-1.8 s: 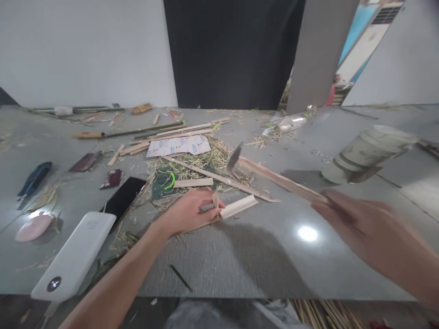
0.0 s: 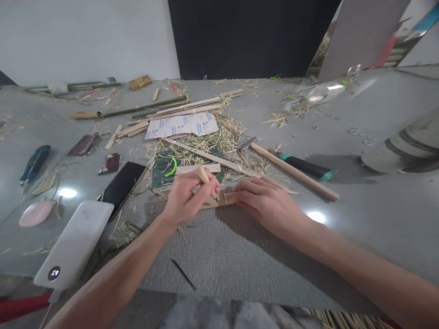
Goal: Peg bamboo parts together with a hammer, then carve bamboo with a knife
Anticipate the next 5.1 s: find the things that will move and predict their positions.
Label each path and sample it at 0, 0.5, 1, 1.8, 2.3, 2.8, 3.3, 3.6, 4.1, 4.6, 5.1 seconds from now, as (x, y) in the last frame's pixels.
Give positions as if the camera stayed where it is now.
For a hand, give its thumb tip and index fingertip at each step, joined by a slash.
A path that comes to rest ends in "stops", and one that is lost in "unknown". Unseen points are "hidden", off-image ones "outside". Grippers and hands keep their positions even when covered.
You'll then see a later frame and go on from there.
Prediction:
wooden-handled carving knife: (208, 183) (192, 173) (208, 194) (219, 199) (210, 187) (204, 179) (204, 181) (209, 180) (213, 185) (214, 189) (217, 190)
short split bamboo piece: (237, 196) (252, 195) (248, 203) (241, 199) (242, 198) (236, 196) (234, 197) stops
left hand: (212, 179)/(217, 193) (199, 171)/(208, 177) (225, 195)/(232, 191) (223, 196)/(229, 199) (216, 186)/(217, 191) (213, 169)/(215, 182) (218, 175)/(214, 179) (220, 182)/(219, 177) (222, 190)/(223, 189) (223, 194)/(223, 200) (227, 195)/(228, 199)
right hand: (237, 199)/(235, 202) (249, 189)/(246, 196) (245, 198)/(246, 210) (241, 204)/(245, 209) (241, 203)/(245, 210) (236, 201)/(235, 194) (235, 201)/(233, 198) stops

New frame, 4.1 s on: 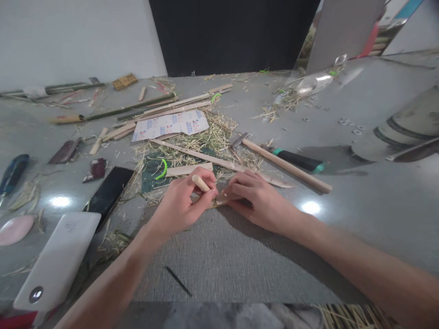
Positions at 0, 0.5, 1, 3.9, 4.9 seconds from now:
wooden-handled hammer: (280, 163) (280, 163) (280, 163) (333, 125) (281, 167)
wooden-handled carving knife: (204, 186) (205, 190) (208, 191) (213, 187) (197, 178)
short split bamboo piece: (225, 199) (225, 199) (225, 200) (241, 197) (230, 194)
left hand: (214, 190)/(214, 189) (215, 195)/(215, 201) (218, 195)/(220, 199) (221, 195)/(223, 200) (204, 171)/(206, 179)
right hand: (230, 199)/(226, 198) (230, 200)/(226, 199) (230, 200)/(225, 198) (375, 179)/(385, 196) (227, 208)/(225, 185)

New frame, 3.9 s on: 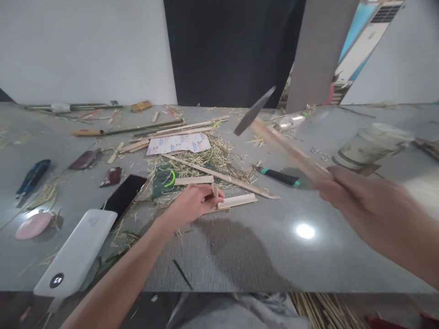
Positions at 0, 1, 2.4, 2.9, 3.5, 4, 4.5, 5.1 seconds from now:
wooden-handled hammer: (294, 153) (267, 180) stops
wooden-handled carving knife: (215, 193) (205, 184) (201, 178) (192, 171) (206, 183) (209, 186) (209, 189) (210, 191)
short split bamboo piece: (237, 201) (229, 198) (233, 199) (232, 195) (227, 200) stops
left hand: (222, 198)/(223, 204) (211, 178)/(211, 185) (211, 181)/(211, 182) (202, 170)/(198, 167) (213, 190)/(210, 175) (215, 193)/(214, 188) (216, 197)/(215, 192) (215, 197)/(215, 193)
right hand: (315, 184)/(327, 198) (227, 209)/(225, 192) (230, 202)/(244, 215) (234, 196)/(235, 202) (231, 203)/(225, 198) stops

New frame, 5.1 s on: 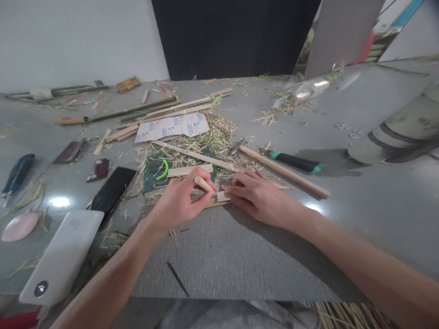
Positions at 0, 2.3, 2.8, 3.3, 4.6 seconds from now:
wooden-handled hammer: (278, 169) (325, 185) (338, 151) (348, 127) (279, 173)
wooden-handled carving knife: (206, 186) (217, 184) (217, 185) (216, 181) (198, 190)
short split bamboo piece: (227, 196) (241, 197) (241, 197) (241, 197) (222, 196)
left hand: (212, 192)/(212, 188) (222, 193)/(220, 198) (222, 194)/(219, 198) (221, 192)/(220, 198) (205, 196)/(210, 200)
right hand: (232, 198)/(223, 192) (405, 216)/(391, 233) unknown

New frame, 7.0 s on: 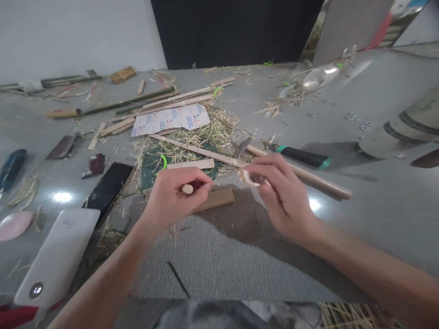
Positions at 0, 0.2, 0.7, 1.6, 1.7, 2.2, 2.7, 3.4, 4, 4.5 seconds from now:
wooden-handled carving knife: (189, 189) (197, 184) (194, 188) (189, 198) (181, 185) (198, 184) (197, 184) (201, 187) (209, 190) (209, 188)
short split bamboo piece: (251, 177) (258, 165) (259, 164) (239, 193) (235, 193) (226, 196) (227, 196) (228, 196) (227, 197) (247, 198)
right hand: (260, 183)/(243, 173) (269, 171)/(252, 163) (267, 170)/(252, 165) (241, 198)/(233, 185) (236, 198)/(228, 187) (228, 200)/(224, 195) (228, 200)/(223, 195) (229, 200)/(225, 198) (229, 200)/(225, 197) (262, 171)/(261, 169)

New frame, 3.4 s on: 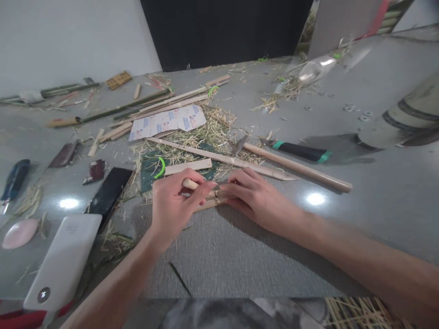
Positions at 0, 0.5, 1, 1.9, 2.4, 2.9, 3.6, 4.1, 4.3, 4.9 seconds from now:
wooden-handled hammer: (290, 165) (290, 165) (293, 164) (301, 160) (313, 155) (275, 186) (287, 159) (289, 166) stops
wooden-handled carving knife: (197, 187) (205, 190) (206, 188) (210, 182) (211, 183) (211, 185) (201, 178) (192, 182) stops
short split bamboo piece: (224, 195) (224, 196) (243, 196) (243, 196) (243, 196) (243, 196) (243, 196) (244, 192) (236, 192) (224, 197)
left hand: (212, 181)/(208, 191) (217, 194)/(216, 195) (217, 192)/(214, 199) (221, 190)/(215, 200) (223, 190)/(215, 199) (222, 190)/(218, 199) (210, 175)/(209, 190) (202, 182)/(209, 188) (200, 183)/(208, 178) (197, 184)/(203, 182)
right hand: (227, 199)/(223, 197) (227, 199)/(223, 196) (259, 168)/(258, 166) unknown

